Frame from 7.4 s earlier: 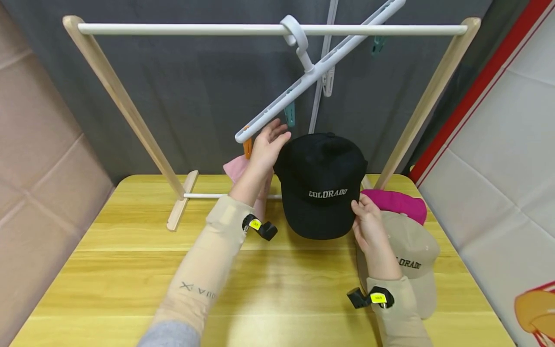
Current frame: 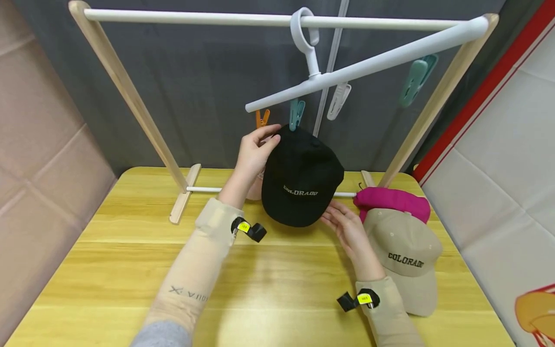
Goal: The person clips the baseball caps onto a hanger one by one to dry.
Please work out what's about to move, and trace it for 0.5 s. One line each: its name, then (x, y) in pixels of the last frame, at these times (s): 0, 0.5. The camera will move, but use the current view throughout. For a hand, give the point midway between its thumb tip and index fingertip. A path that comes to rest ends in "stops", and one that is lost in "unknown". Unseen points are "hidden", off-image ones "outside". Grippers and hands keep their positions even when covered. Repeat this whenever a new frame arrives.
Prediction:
left hand: (279, 130) (269, 140)

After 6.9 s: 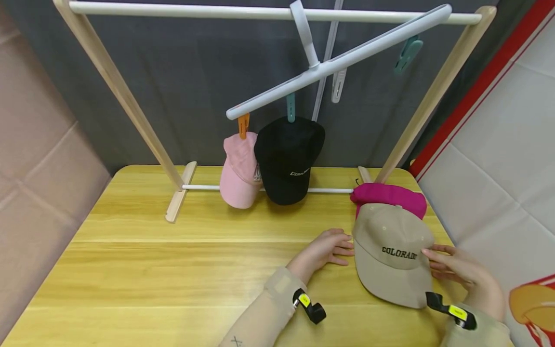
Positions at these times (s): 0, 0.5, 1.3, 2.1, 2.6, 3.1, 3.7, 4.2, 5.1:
beige Colorado baseball cap: (394, 254) (393, 253) (392, 250) (386, 242) (382, 236) (380, 232) (377, 229) (371, 224) (365, 209)
left hand: (349, 237) (354, 240) (351, 239) (347, 233) (343, 228) (340, 226) (338, 223) (334, 220) (327, 209)
right hand: (433, 250) (429, 252) (429, 248) (423, 242) (417, 238) (414, 238) (409, 233) (402, 228) (398, 215)

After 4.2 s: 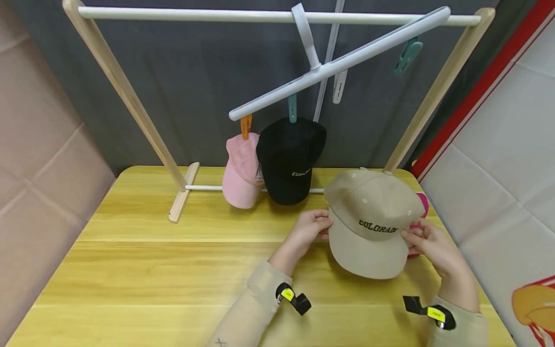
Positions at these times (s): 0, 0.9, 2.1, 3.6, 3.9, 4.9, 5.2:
beige Colorado baseball cap: (372, 224) (366, 209) (366, 190) (369, 168) stops
left hand: (336, 220) (329, 209) (330, 194) (331, 174) (332, 172) (327, 168) (320, 151)
right hand: (403, 228) (399, 215) (400, 190) (402, 173) stops

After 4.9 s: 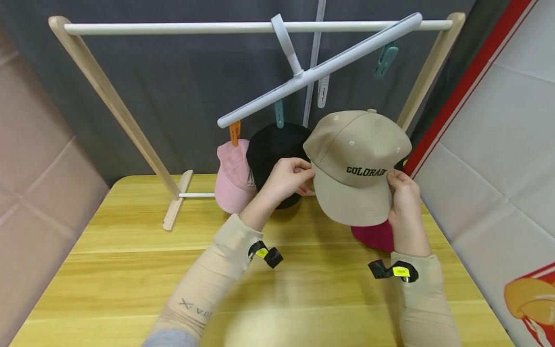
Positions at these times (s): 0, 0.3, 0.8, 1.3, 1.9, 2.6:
left hand: (315, 171) (307, 155) (309, 137) (309, 117) (313, 101) (318, 96)

